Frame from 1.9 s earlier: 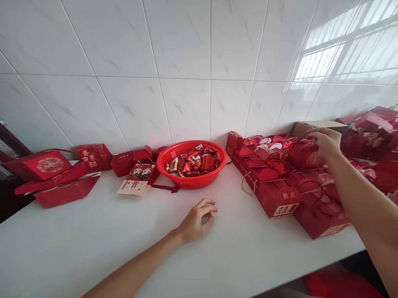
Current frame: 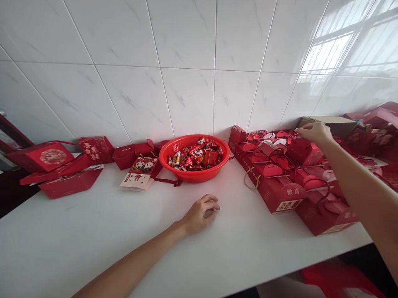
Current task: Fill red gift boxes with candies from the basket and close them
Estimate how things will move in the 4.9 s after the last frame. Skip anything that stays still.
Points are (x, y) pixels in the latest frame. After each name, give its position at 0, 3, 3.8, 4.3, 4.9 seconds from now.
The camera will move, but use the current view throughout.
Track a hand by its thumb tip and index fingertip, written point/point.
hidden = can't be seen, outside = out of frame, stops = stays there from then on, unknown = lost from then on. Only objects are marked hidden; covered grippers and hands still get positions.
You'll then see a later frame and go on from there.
red gift box with cord handles: (44, 157) hidden hidden (93, 144) (204, 181)

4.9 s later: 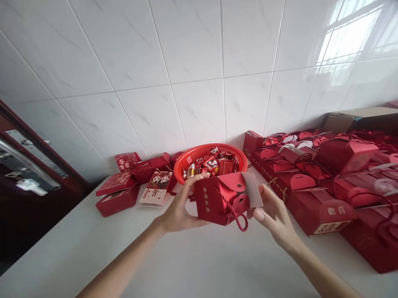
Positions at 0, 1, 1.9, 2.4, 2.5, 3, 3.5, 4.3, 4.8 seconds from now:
red gift box with cord handles: (224, 199) (229, 229) (229, 232) (235, 232) (234, 229) (223, 228) (213, 222) stops
left hand: (210, 222)/(203, 175) (210, 202)/(223, 205) (220, 243)/(224, 207) (230, 259)/(224, 200) (227, 253)/(222, 194) (217, 251)/(214, 197) unknown
right hand: (250, 206)/(250, 201) (244, 196)/(254, 214) (235, 210)/(234, 202) (243, 214)/(235, 196) (253, 215)/(237, 195) (241, 220)/(228, 195) (228, 239)/(225, 209) (245, 199)/(238, 192) (213, 157)/(213, 157)

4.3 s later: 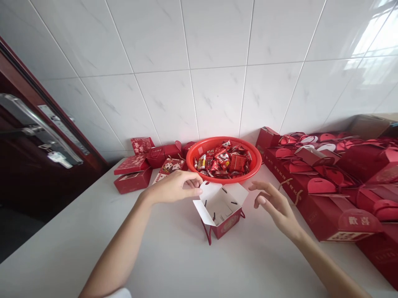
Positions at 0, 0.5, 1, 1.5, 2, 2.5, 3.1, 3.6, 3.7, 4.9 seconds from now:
gold and white wrapped candy: (201, 162) hidden hidden hidden hidden hidden (210, 155) (205, 152) stops
left hand: (203, 190)/(201, 188) (215, 175)/(218, 161) (219, 158)/(219, 157) (215, 155)/(219, 154) (210, 166)/(212, 163) (213, 159)/(214, 156) (205, 146)/(209, 146) unknown
right hand: (258, 194)/(251, 187) (227, 149)/(227, 150) (226, 154)/(225, 152) (228, 152)/(228, 153) (233, 151)/(235, 152) stops

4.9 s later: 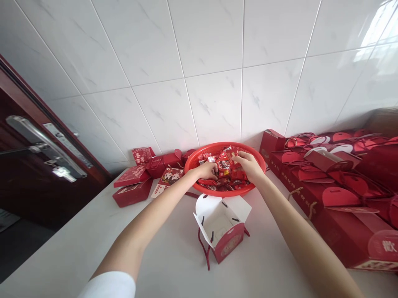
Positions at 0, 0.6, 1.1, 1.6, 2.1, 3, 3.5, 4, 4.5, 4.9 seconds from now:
handful of red wrapped candies: (228, 165) (230, 161) (234, 162) (234, 162) (234, 161) (231, 163) (230, 167) (237, 165) stops
left hand: (216, 180)/(216, 175) (217, 159)/(215, 159) (215, 168)/(219, 170) (210, 177)/(221, 169) (212, 178)/(216, 171) (220, 159)/(220, 154) (223, 165)/(220, 163) (226, 190)/(233, 196) (219, 177)/(223, 179) (213, 177)/(220, 179)
right hand: (231, 157)/(234, 159) (230, 156)/(236, 159) (234, 152)/(238, 155) (235, 152)/(240, 155) (235, 152)/(239, 154) (230, 157)/(234, 153) (228, 159)/(232, 155) (237, 153)/(244, 150) (235, 154)/(241, 150) (235, 154)/(240, 151)

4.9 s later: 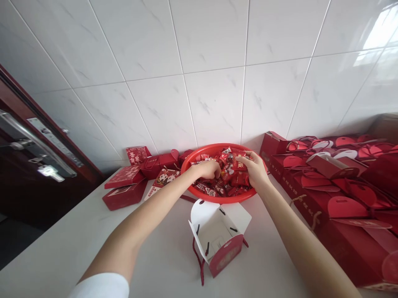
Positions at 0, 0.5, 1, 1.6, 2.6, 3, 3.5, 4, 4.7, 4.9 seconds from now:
red gift box with cord handles: (220, 238) (220, 238) (220, 238) (220, 238) (222, 248) (222, 252) (228, 256) (240, 260) (241, 244) (239, 247)
handful of red wrapped candies: (236, 170) (234, 167) (226, 180) (221, 197) (219, 260) (219, 260) hidden hidden hidden hidden
left hand: (211, 180)/(218, 183) (214, 178)/(217, 180) (208, 194)/(211, 188) (197, 213)/(203, 208) (197, 256)/(203, 232) (199, 257)/(206, 235) (214, 243)/(221, 219) (249, 272)/(233, 244) (236, 233)/(237, 223) (233, 236)/(236, 217)
right hand: (235, 157)/(241, 154) (234, 157)/(238, 153) (229, 182)/(227, 173) (210, 204)/(207, 203) (234, 236)/(228, 203) (256, 283)/(246, 217) outside/(232, 258) (251, 241)/(247, 228) (253, 237)/(249, 237) (255, 238)/(257, 236)

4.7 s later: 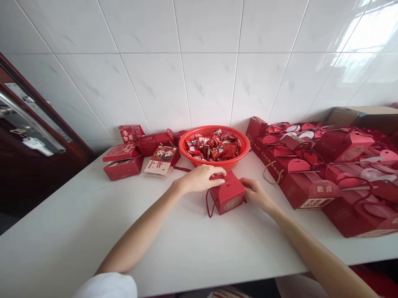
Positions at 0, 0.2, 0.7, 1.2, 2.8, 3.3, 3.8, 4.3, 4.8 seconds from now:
red gift box with cord handles: (228, 193) (227, 194) (228, 195) (248, 199) hidden (365, 157) (368, 150) stops
left hand: (225, 181)/(226, 179) (223, 182)/(225, 175) (211, 186)/(223, 171) (235, 172)/(239, 152) (219, 170)/(223, 156) (218, 171)/(223, 158) (217, 168)/(222, 159) (151, 140)/(147, 135) unknown
right hand: (236, 187)/(234, 188) (238, 186)/(239, 187) (253, 176)/(252, 170) (240, 171)/(240, 158) unknown

